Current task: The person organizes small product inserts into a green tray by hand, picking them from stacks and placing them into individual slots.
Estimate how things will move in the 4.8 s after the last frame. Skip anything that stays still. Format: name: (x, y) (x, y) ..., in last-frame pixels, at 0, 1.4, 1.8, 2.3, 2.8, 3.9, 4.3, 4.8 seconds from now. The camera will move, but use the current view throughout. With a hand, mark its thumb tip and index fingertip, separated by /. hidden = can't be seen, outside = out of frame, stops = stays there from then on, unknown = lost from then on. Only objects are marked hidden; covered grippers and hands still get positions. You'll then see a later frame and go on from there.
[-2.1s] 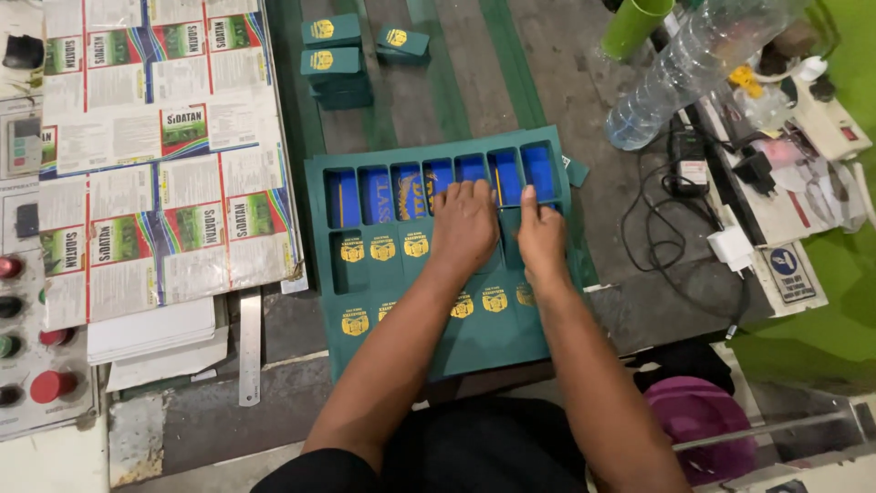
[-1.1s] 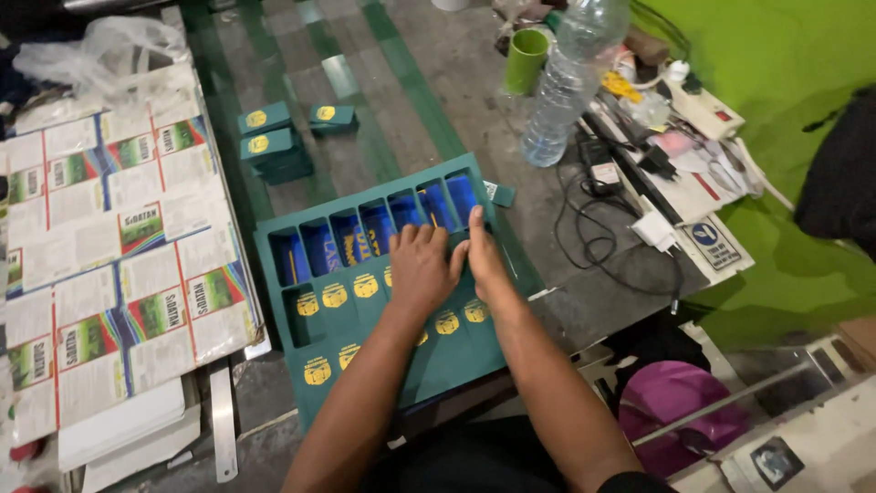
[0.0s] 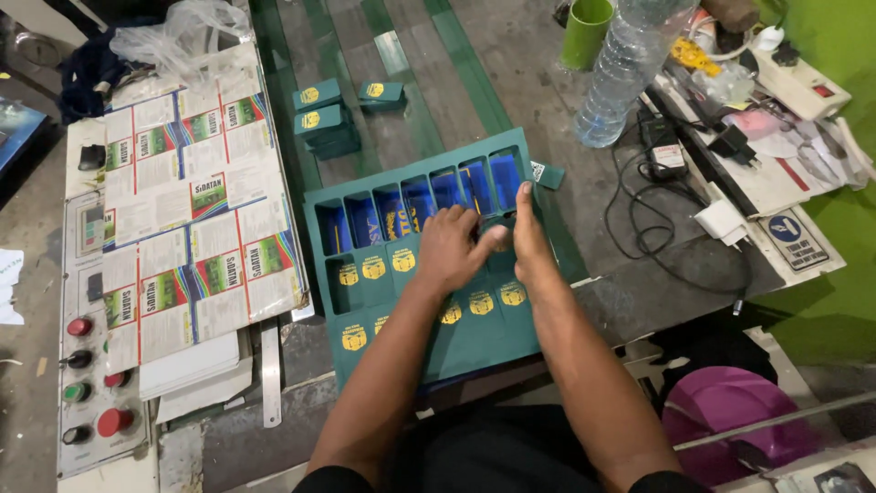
bunch of green tags with yellow logo: (497, 233) (497, 283) (437, 283) (436, 280) (450, 269) (459, 350) (434, 370) (421, 374)
left hand: (498, 231)/(476, 230) (490, 289)/(491, 270) (426, 276)/(427, 274) (430, 284)/(424, 276) (441, 286)/(410, 251) (408, 338)/(438, 326) (420, 337)/(435, 330) (419, 335)/(433, 334)
right hand: (530, 185)/(486, 194) (511, 197)/(491, 223) (493, 214)/(509, 225) (449, 290)/(448, 260) (467, 288)/(467, 233) (493, 337)/(476, 319) (460, 364)/(441, 345) (460, 361)/(436, 351)

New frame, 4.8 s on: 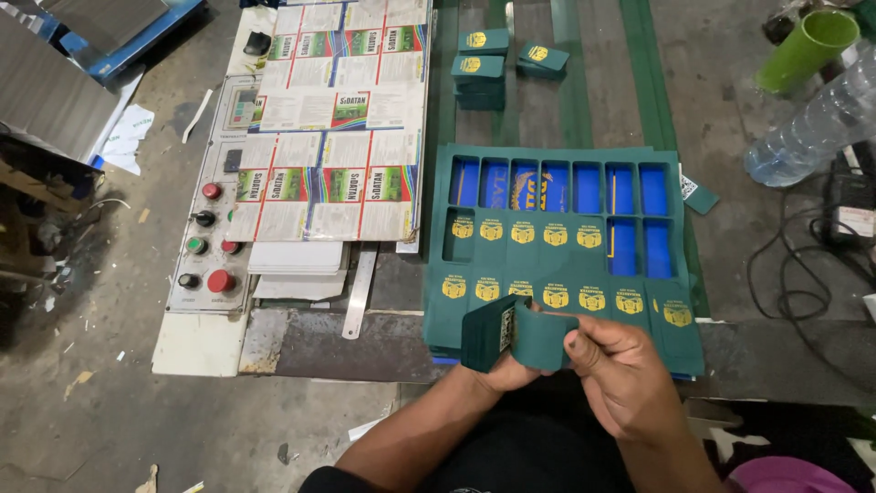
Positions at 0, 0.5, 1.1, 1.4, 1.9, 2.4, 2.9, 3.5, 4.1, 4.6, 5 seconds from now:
bunch of green tags with yellow logo: (520, 337) (519, 335) (514, 336) (553, 311) (595, 335) (624, 355) (622, 350) (589, 306) (561, 267) (537, 251) (525, 199)
left hand: (521, 302)/(536, 305) (516, 301)/(542, 316) (511, 304)/(533, 308) (515, 295)/(531, 293) (569, 346)/(575, 336) (567, 337)/(581, 336) (558, 317)/(579, 329) (549, 295)/(557, 278) (535, 276)/(530, 254) (530, 256)/(523, 250) (477, 163)/(463, 156)
right hand: (577, 337)/(552, 319) (578, 331)/(561, 325) (574, 337)/(565, 331) (615, 318)/(595, 303) (643, 327)/(609, 301) (631, 332)/(604, 316) (626, 335)/(595, 319) (623, 314)/(618, 292) (584, 284)/(589, 260) (548, 275)/(546, 217) (525, 229)/(524, 175)

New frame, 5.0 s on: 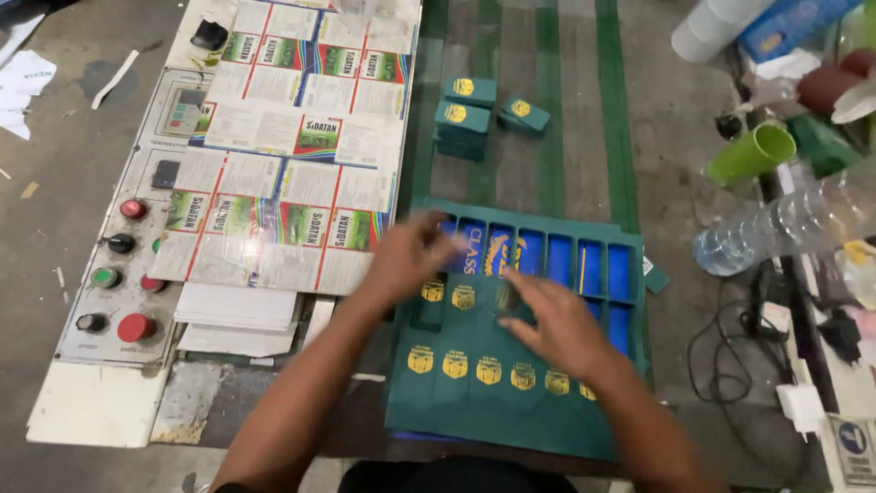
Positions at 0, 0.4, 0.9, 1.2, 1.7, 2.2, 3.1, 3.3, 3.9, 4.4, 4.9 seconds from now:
bunch of green tags with yellow logo: (509, 294) (544, 103) (520, 101) (510, 100) (513, 104) (518, 107) (532, 107) stops
left hand: (461, 243)/(444, 228) (368, 168)/(349, 158) (369, 173)/(347, 158) (371, 172)/(348, 157) (372, 172)/(347, 156) (370, 172)/(346, 156) (366, 165)/(347, 153) (364, 161)/(347, 151) (533, 307)/(523, 274) (539, 312)/(539, 295) (531, 295)/(537, 289)
right hand: (505, 323)/(510, 267) (536, 126)/(550, 89) (520, 121)/(525, 88) (505, 126)/(512, 61) (512, 134)/(512, 63) (527, 132)/(515, 67) (576, 308)/(590, 282) (563, 347)/(580, 321) (551, 361)/(569, 339) (564, 341)/(582, 315) (596, 309)/(592, 295)

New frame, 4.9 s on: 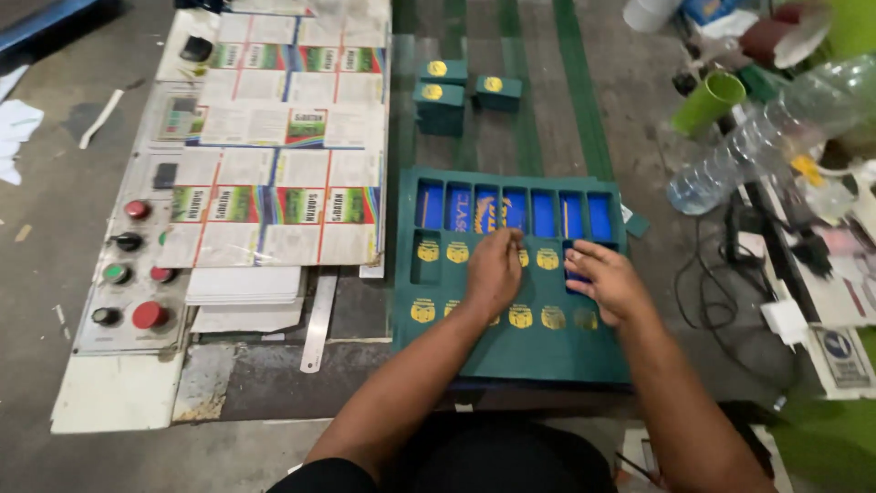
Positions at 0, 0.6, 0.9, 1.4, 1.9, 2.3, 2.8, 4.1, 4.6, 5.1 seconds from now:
bunch of green tags with yellow logo and QR code: (547, 266) (547, 266) (553, 257) (556, 259) (554, 258) (549, 260) (545, 260) (552, 258) (561, 257) (550, 237)
left hand: (513, 244)/(518, 238) (522, 234)/(523, 226) (527, 239)/(527, 227) (530, 243)/(528, 230) (534, 248)/(528, 227) (533, 245)/(528, 228) (529, 243)/(525, 229) (556, 266)/(545, 239) (561, 289)/(552, 267) (522, 224)/(510, 227)
right hand: (577, 255)/(573, 246) (566, 244)/(565, 246) (555, 250)/(553, 248) (567, 241)/(569, 248) (564, 221)/(550, 231) (564, 221)/(552, 239) (554, 230)/(549, 252) (562, 227)/(543, 236) (571, 220)/(538, 240) (559, 227)/(532, 246)

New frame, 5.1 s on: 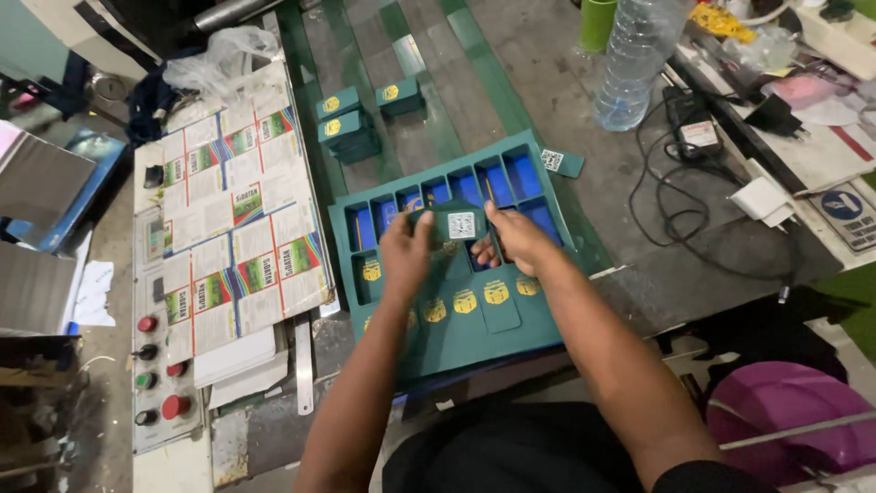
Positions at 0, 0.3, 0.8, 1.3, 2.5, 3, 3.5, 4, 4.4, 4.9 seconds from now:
bunch of green tags with yellow logo and QR code: (450, 226) (437, 232) (450, 289) (467, 312) (471, 357) (467, 361) (461, 361) (455, 361) (456, 362) (469, 346)
left hand: (436, 219)/(433, 224) (405, 225)/(413, 227) (418, 279)/(423, 274) (463, 333)/(437, 298) (427, 311)/(452, 332) (430, 312)/(453, 335) (431, 312)/(450, 337) (426, 311)/(446, 338) (427, 311)/(448, 336) (415, 307)/(437, 327)
right hand: (489, 204)/(475, 230) (482, 219)/(488, 230) (479, 272)/(472, 234) (484, 331)/(480, 281) (487, 358)/(478, 338) (486, 358)/(476, 345) (485, 355)/(473, 343) (484, 347)/(468, 342) (490, 343)/(475, 339) (512, 329)/(502, 325)

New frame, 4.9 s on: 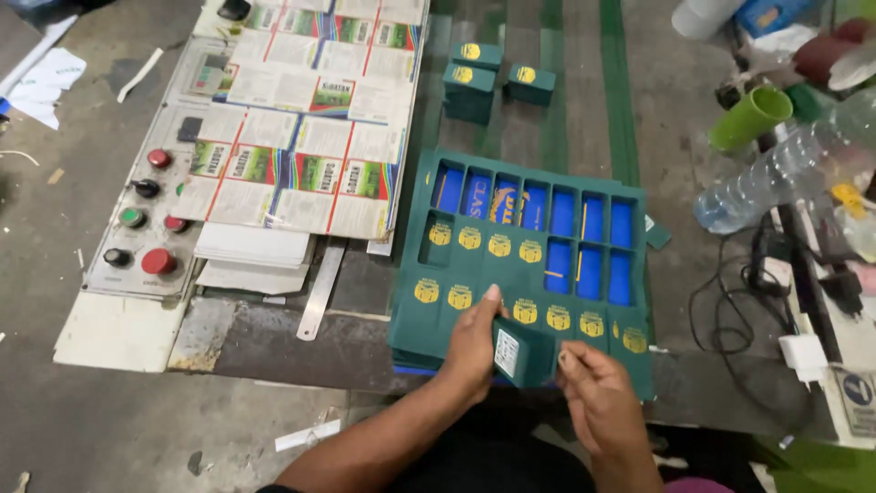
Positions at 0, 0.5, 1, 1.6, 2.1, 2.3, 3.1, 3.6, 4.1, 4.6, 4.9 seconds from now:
bunch of green tags with yellow logo and QR code: (524, 355) (549, 346) (546, 336) (559, 348) (565, 362) (573, 367) (590, 375) (558, 344) (565, 376) (630, 426) (624, 427)
left hand: (493, 295)/(505, 323) (524, 303)/(504, 306) (520, 321)/(506, 338) (543, 360)/(517, 356) (537, 362)/(547, 362) (539, 360)/(550, 364) (551, 362)/(567, 379) (532, 336)/(535, 319) (542, 404)/(548, 368) (613, 444)/(612, 417) (610, 433)/(604, 415)
right hand: (571, 358)/(557, 350) (564, 365)/(569, 338) (602, 358)/(601, 329) (588, 345)/(573, 323) (592, 360)/(555, 335) (604, 368)/(558, 347) (588, 378)/(556, 354) (589, 346)/(581, 324) (593, 361)/(585, 339) (598, 378)/(585, 376) (573, 391)/(574, 400)

